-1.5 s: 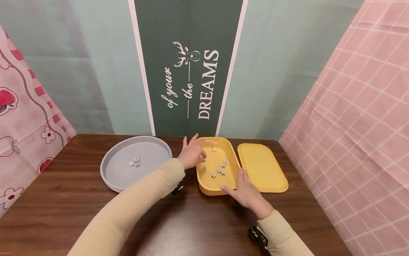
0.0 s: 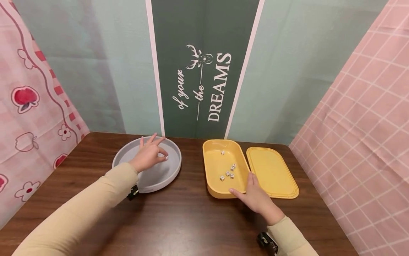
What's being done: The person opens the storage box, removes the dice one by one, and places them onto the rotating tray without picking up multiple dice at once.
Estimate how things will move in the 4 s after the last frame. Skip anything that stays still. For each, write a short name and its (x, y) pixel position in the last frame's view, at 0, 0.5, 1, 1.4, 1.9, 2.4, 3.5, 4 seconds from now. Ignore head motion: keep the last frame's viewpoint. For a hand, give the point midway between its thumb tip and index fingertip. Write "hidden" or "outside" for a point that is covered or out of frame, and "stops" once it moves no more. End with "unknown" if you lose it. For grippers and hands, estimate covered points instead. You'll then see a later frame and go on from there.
small white die: (166, 158) (155, 158) (152, 160) stops
left hand: (169, 160) (156, 161) (154, 161) (153, 162) (166, 154) (195, 156) (225, 178) (224, 178)

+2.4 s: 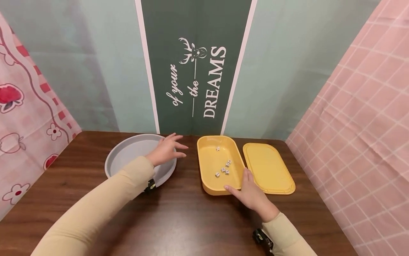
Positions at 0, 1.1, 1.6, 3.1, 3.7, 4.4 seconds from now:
small white die: (217, 174) (217, 174) (217, 174) (190, 162) (166, 161) (153, 161)
left hand: (190, 154) (222, 176) (220, 176) (193, 166) (168, 165) (154, 164)

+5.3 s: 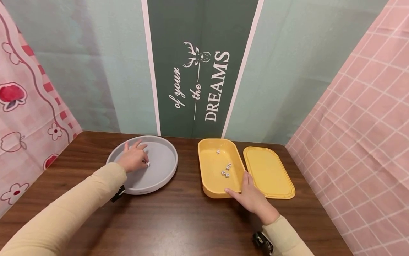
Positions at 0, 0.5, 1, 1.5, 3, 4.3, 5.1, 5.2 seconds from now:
small white die: (223, 173) (223, 173) (223, 173) (223, 173) (223, 172) (225, 162) (196, 154) (191, 153)
left hand: (148, 167) (148, 165) (163, 156) (190, 157) (227, 175) (229, 164) (200, 157) (194, 155)

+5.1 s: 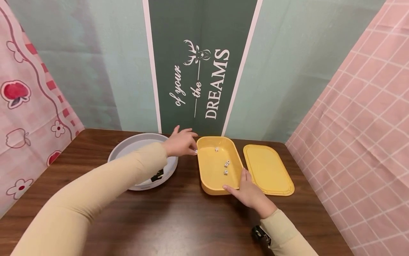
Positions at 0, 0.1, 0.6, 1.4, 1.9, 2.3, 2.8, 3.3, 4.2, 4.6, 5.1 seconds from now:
small white die: (196, 151) (191, 150) (165, 143) (148, 153) (150, 155) stops
left hand: (200, 154) (194, 152) (167, 146) (149, 155) (151, 157) (153, 156) (153, 156) (157, 151) (178, 140) (191, 138) (211, 136)

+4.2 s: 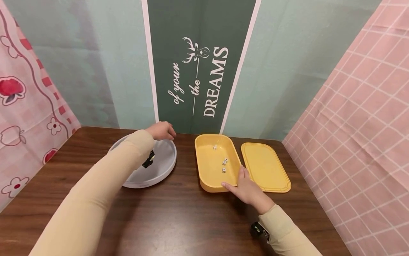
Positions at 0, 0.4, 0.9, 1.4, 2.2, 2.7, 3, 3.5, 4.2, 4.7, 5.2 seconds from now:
small white die: (215, 147) (215, 147) (215, 147) (215, 147) (215, 147) hidden hidden hidden (221, 141) (208, 139) (195, 140)
left hand: (177, 138) (190, 136) (210, 134) (217, 135) (222, 143) (220, 147) (218, 148) (218, 148) (223, 143) (211, 141) (198, 141)

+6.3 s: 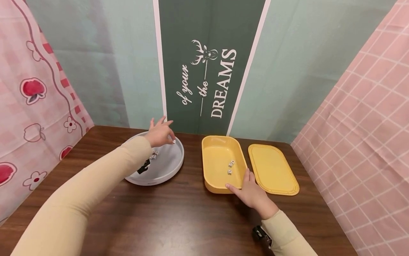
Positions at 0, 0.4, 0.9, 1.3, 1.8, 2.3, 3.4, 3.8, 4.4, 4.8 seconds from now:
small white die: (174, 142) (163, 147) (159, 154) stops
left hand: (176, 144) (165, 149) (160, 157) (160, 159) (161, 157) (170, 146) (215, 140) (228, 141) (235, 148) (236, 157)

